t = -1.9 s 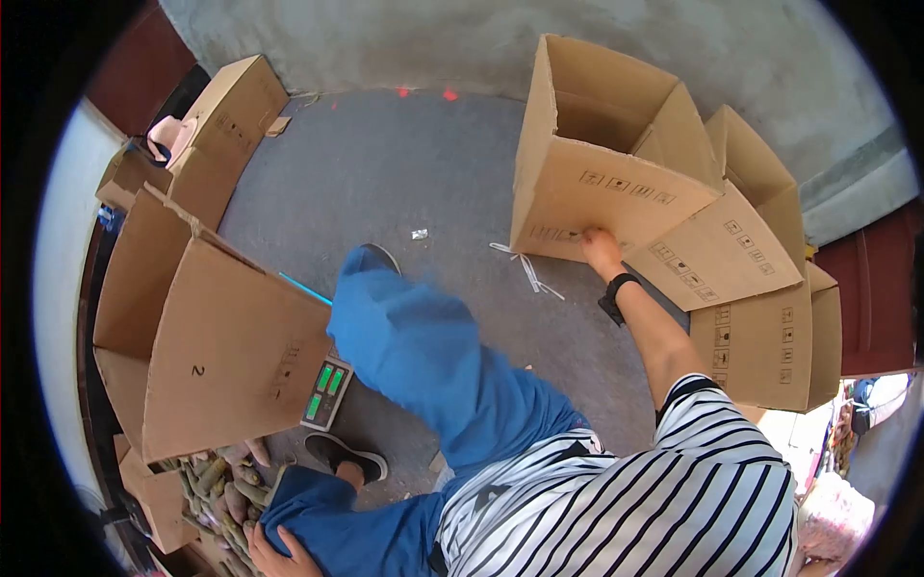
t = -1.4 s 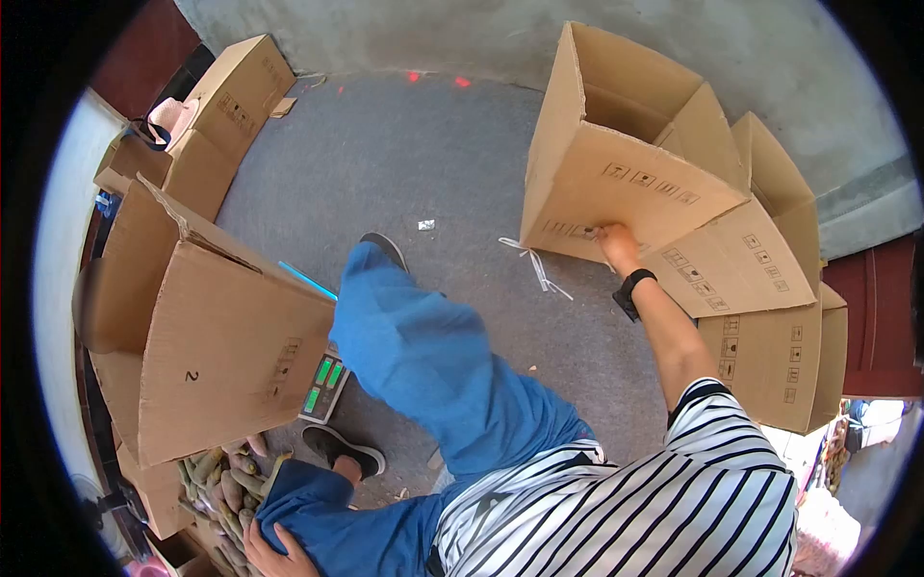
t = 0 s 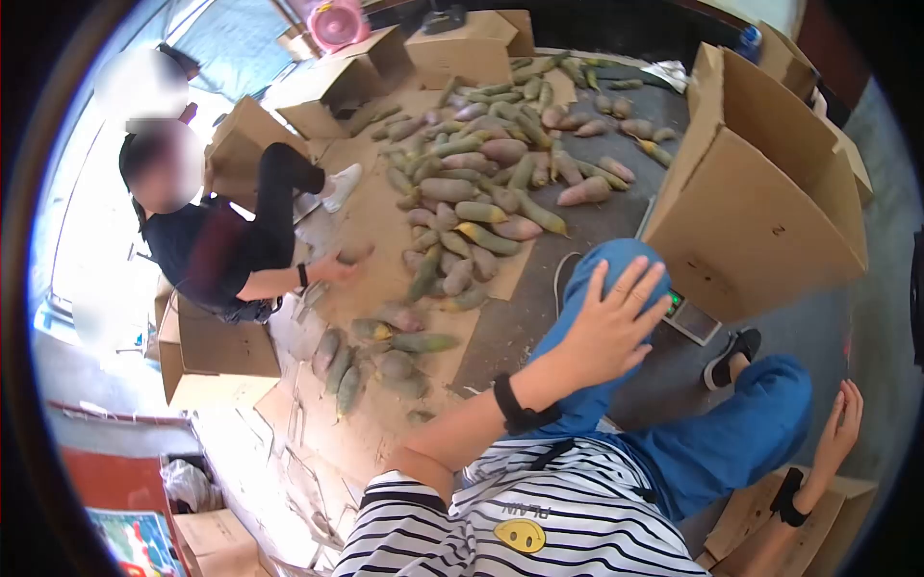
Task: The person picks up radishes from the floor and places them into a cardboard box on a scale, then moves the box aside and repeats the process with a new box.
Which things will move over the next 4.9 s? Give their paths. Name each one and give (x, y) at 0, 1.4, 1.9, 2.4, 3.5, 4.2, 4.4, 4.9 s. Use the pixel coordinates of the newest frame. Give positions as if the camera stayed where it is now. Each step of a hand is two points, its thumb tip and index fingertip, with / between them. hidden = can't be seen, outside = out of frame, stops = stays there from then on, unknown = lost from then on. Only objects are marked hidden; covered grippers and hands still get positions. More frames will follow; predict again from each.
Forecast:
large purple-green radish: (400, 371) (400, 371) (400, 371) (390, 361) (568, 202) hidden hidden hidden
left hand: (645, 350)/(668, 303) (563, 398)/(566, 382) (413, 369)/(410, 371) (405, 355)/(403, 371) (557, 235)/(553, 207) (592, 201)/(581, 184) (461, 195)/(467, 187) (416, 219)/(403, 177)
right hand: (844, 396)/(845, 384) (800, 262)/(794, 247) (807, 215)/(823, 187) (808, 218)/(830, 203) (802, 219)/(820, 205) (808, 226)/(823, 214) (809, 224)/(824, 214) (696, 168)/(696, 118)

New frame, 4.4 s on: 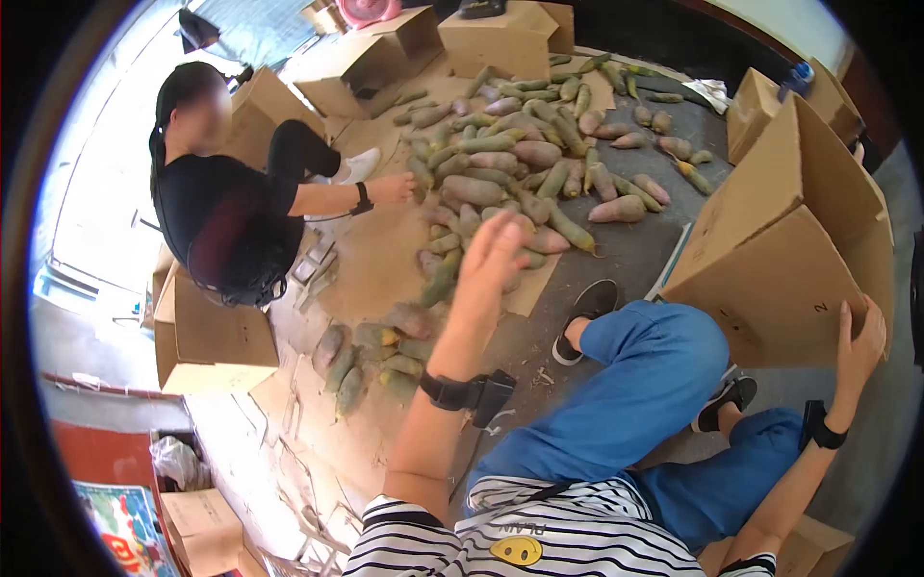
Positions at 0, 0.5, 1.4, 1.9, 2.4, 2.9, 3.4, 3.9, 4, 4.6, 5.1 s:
long green radish: (417, 349) (417, 349) (417, 349) (417, 349) (417, 349) (417, 349) (454, 350) (553, 314) (573, 292) (852, 264) hidden
left hand: (512, 227)/(514, 211) (456, 250)/(442, 194) (469, 359)/(481, 318) (555, 358)/(567, 324) (479, 392)/(476, 380) (456, 364)/(461, 345) (480, 365)/(482, 353) (542, 329)/(540, 307) (551, 302)/(547, 274) (807, 239)/(796, 196) (706, 399)/(728, 367)
right hand: (851, 305)/(866, 296) (783, 255)/(798, 203) (668, 329)/(661, 307) (684, 339)/(677, 317) (677, 364)/(677, 332) (655, 357)/(655, 325) (651, 352)/(654, 320) (670, 360)/(681, 333) (674, 368)/(682, 341) (677, 371)/(689, 357) (663, 397)/(669, 379)

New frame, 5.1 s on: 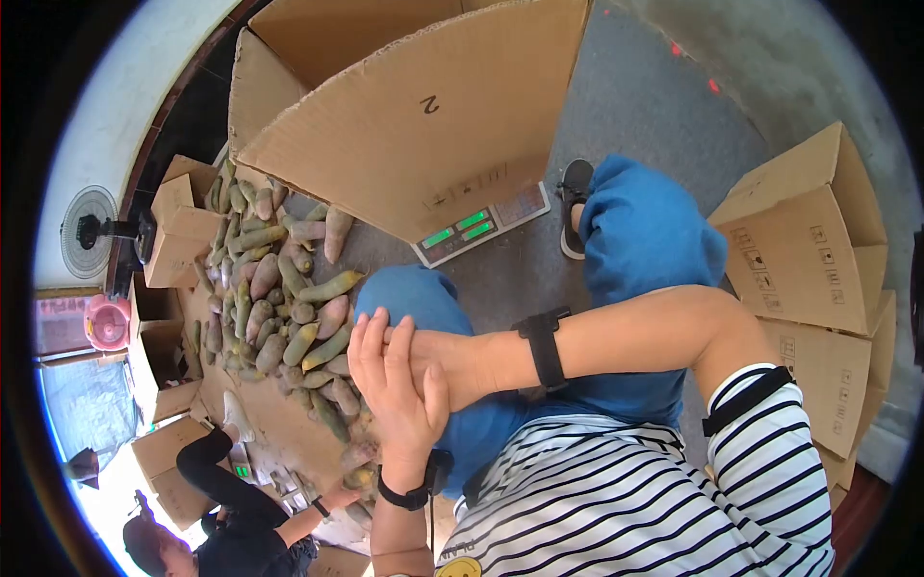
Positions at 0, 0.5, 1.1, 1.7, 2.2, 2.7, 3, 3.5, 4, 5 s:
left hand: (431, 362)/(407, 320) (420, 377)/(393, 334) (419, 393)/(389, 348) (413, 394)/(388, 345) (426, 390)/(386, 347) (423, 403)/(371, 371) (423, 400)/(372, 370) (418, 402)/(371, 371) (419, 394)/(387, 357) (327, 365)/(316, 346)
right hand: (403, 405)/(386, 394) (400, 420)/(381, 408) (399, 433)/(378, 417) (399, 427)/(380, 412) (411, 429)/(357, 403) (393, 439)/(341, 418) (390, 439)/(339, 417) (390, 439)/(339, 417) (398, 434)/(350, 408) (392, 372)/(358, 353)

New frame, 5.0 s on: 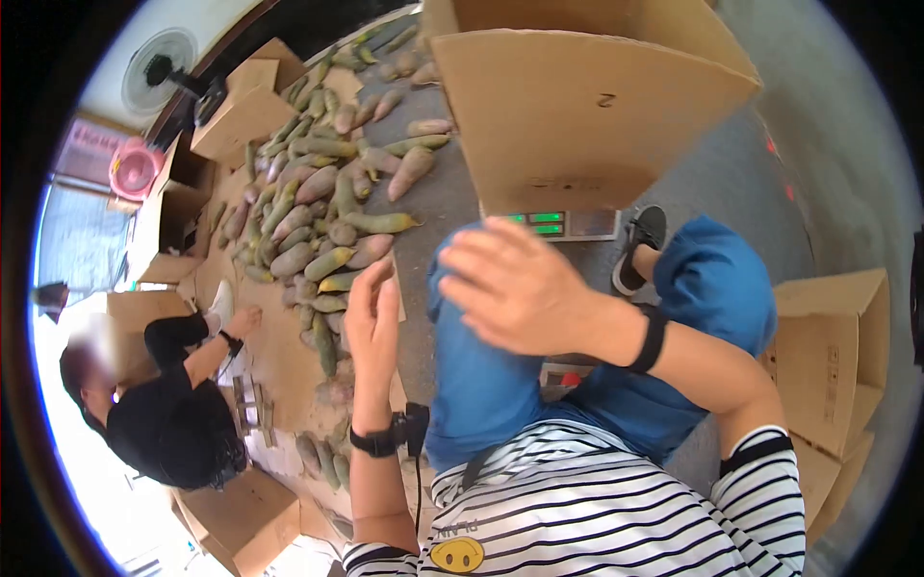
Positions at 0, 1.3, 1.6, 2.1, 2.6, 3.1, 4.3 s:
short green radish with yellow tip: (329, 303) (329, 303) (368, 283) (372, 285) hidden hidden hidden
left hand: (391, 286)/(384, 264) (322, 279)/(315, 264) (369, 293)/(349, 293) (358, 284)/(364, 297) (419, 255)/(423, 239) (495, 262)/(485, 217) (512, 287)/(523, 241)
right hand: (476, 317)/(455, 284) (425, 325)/(414, 297) (423, 322)/(414, 298) (442, 325)/(424, 296) (456, 324)/(448, 300) (452, 331)/(436, 280) (441, 338)/(432, 298)

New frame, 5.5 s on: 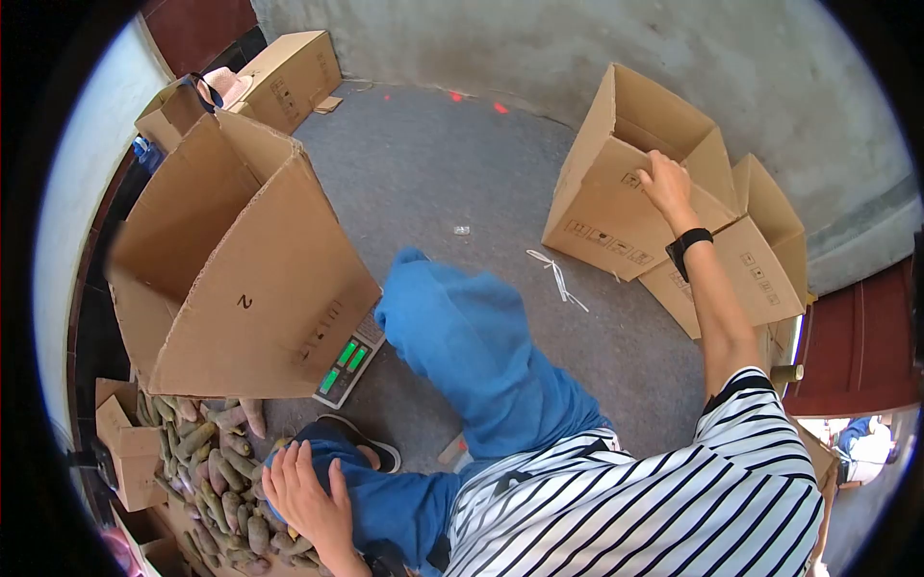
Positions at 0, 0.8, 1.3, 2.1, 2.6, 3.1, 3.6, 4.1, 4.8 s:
thick green radish with yellow tip: hidden (354, 514) (354, 514) (354, 514) (354, 514) (354, 514) (354, 514) (356, 492) (230, 503)
left hand: (331, 464)/(302, 447) (333, 474)/(303, 465) (331, 477)/(299, 470) outside (327, 536)/(299, 529) (350, 525)/(334, 525) (358, 532)/(350, 537) (383, 502)/(368, 510) (249, 496)/(257, 491)
right hand: (633, 170)/(646, 152) (495, 212)/(480, 188) (405, 327)/(366, 288) (200, 445)/(147, 447) (378, 330)/(346, 300) (376, 335)/(353, 313) (364, 338)/(348, 319) (370, 329)/(355, 312) (363, 337)/(351, 318)

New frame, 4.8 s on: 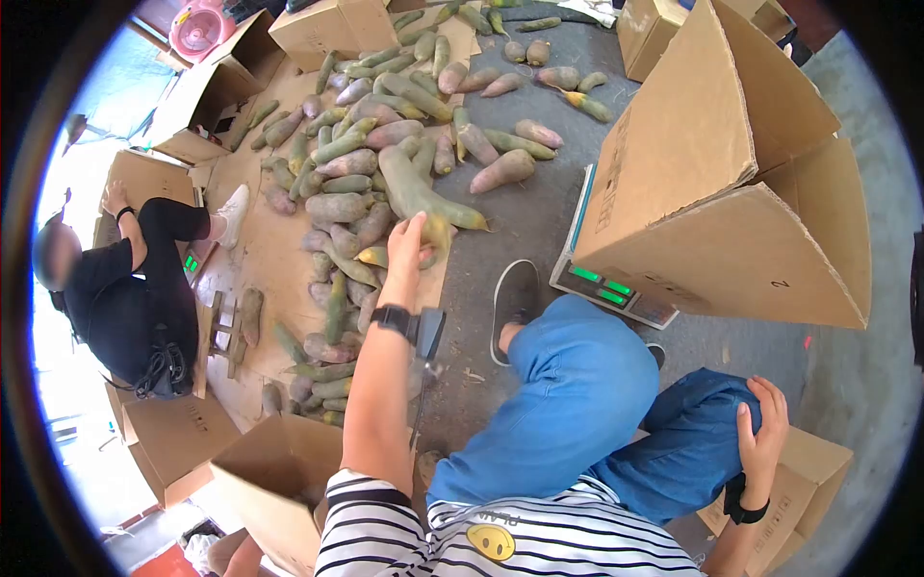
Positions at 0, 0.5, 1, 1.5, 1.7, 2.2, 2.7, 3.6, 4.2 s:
thick green radish with yellow tip: (411, 195) (445, 205) stops
grey-purple radish: (392, 379) (392, 379) (435, 350) (395, 163) (405, 178) stops
plump purple radish: hidden hidden hidden hidden (456, 351) (456, 351) (456, 351) (387, 234) (386, 212)
left hand: (423, 212)/(428, 218) (447, 366)/(433, 351) (442, 364)/(434, 339) (397, 165)/(334, 163) (572, 333)/(550, 268) (629, 434)/(646, 351) (462, 313)/(438, 294) (400, 238)/(357, 216) (473, 437)/(461, 419)

